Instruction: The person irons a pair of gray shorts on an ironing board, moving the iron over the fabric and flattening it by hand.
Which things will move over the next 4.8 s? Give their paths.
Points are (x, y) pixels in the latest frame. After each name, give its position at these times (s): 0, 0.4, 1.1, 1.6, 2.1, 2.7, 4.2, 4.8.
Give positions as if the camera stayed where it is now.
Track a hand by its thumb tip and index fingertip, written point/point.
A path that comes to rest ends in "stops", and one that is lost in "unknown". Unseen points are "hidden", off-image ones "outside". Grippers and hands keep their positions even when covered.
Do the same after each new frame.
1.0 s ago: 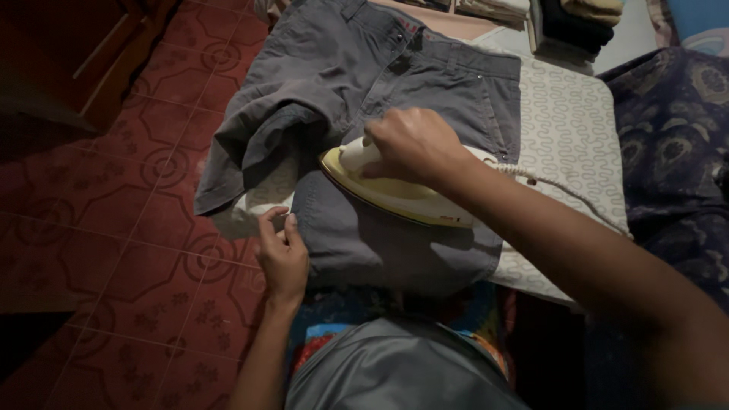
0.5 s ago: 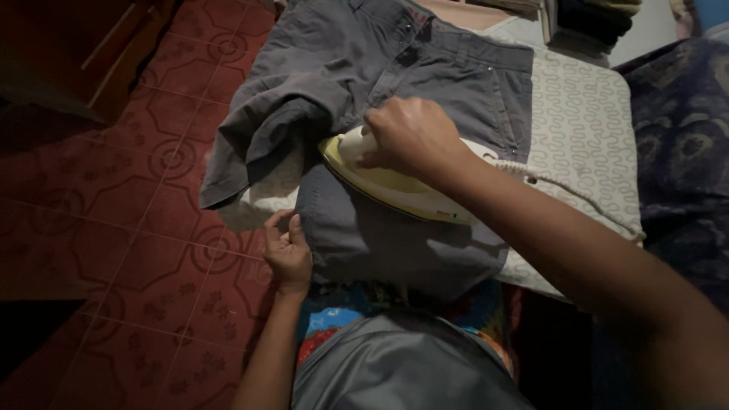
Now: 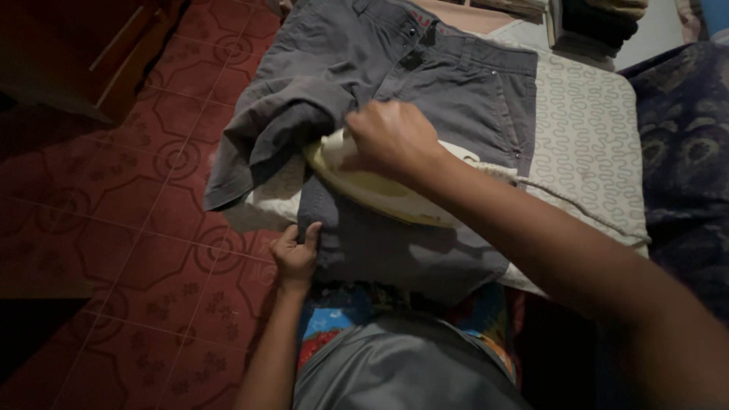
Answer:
white and yellow iron: (390, 183) (398, 198) (399, 179) (408, 199) (435, 198) (489, 219) (443, 177) (467, 211)
gray shorts: (370, 121) (373, 120) (373, 117) (375, 115) (375, 118) (375, 121) (372, 121) (377, 136)
left hand: (318, 224)/(303, 242) (330, 229)/(319, 231) (343, 232)/(340, 223) (340, 229)/(337, 221) (343, 240)/(337, 229) (342, 242)/(336, 227) (334, 246)/(329, 237) (325, 264)/(305, 257)
right hand: (342, 175)/(357, 140) (367, 212)/(364, 174) (366, 184)/(363, 145) (372, 197)/(378, 158) (405, 193)/(408, 156) (461, 200)/(489, 166) (411, 169)/(420, 135) (434, 178)/(462, 159)

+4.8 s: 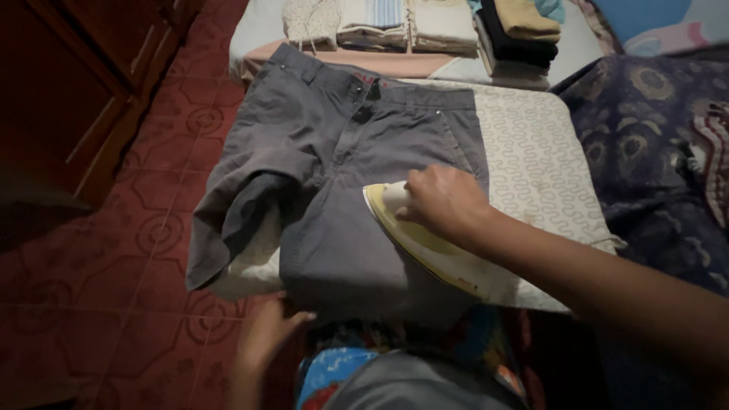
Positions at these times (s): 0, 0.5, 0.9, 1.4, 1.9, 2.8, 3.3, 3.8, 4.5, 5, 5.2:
white and yellow iron: (435, 239) (446, 178) (486, 155) (493, 134) (449, 124) (414, 143) (416, 147) (417, 142) (409, 142) (393, 138) (395, 140)
left hand: (315, 312)/(295, 308) (400, 195)/(399, 176) (416, 145)/(398, 116) (401, 129)/(385, 100) (373, 118)/(373, 107) (362, 107)/(366, 102) (360, 108)/(365, 102) (360, 111)/(361, 99) (355, 158)/(334, 137) (348, 164)/(329, 145) (347, 166)/(328, 146)
right hand: (398, 214)/(421, 192) (421, 135)/(440, 125) (460, 123)/(488, 109) (469, 130)/(476, 103) (422, 116)/(435, 93) (394, 90)/(403, 80) (392, 100)/(402, 90) (392, 98)/(399, 84) (378, 109)/(380, 91) (361, 107)/(364, 91) (364, 115)/(364, 97)

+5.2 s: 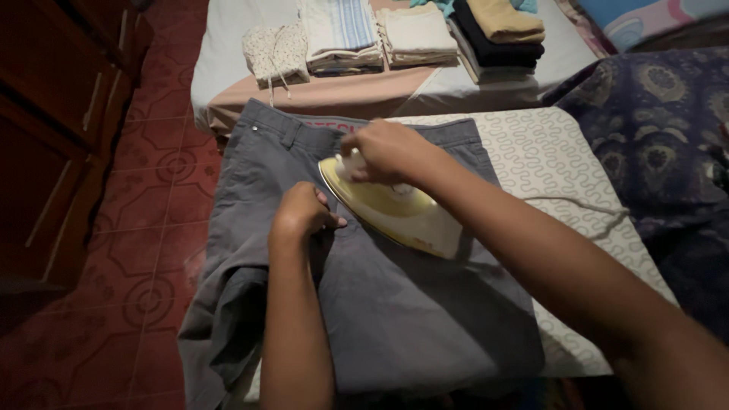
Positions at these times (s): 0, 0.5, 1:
white and yellow iron: (393, 205) (385, 231) (404, 270)
left hand: (341, 226)/(315, 209) (286, 171)/(280, 177) (287, 171)/(281, 178)
right hand: (353, 181)/(350, 159) (343, 204)/(339, 182) (357, 248)/(346, 216)

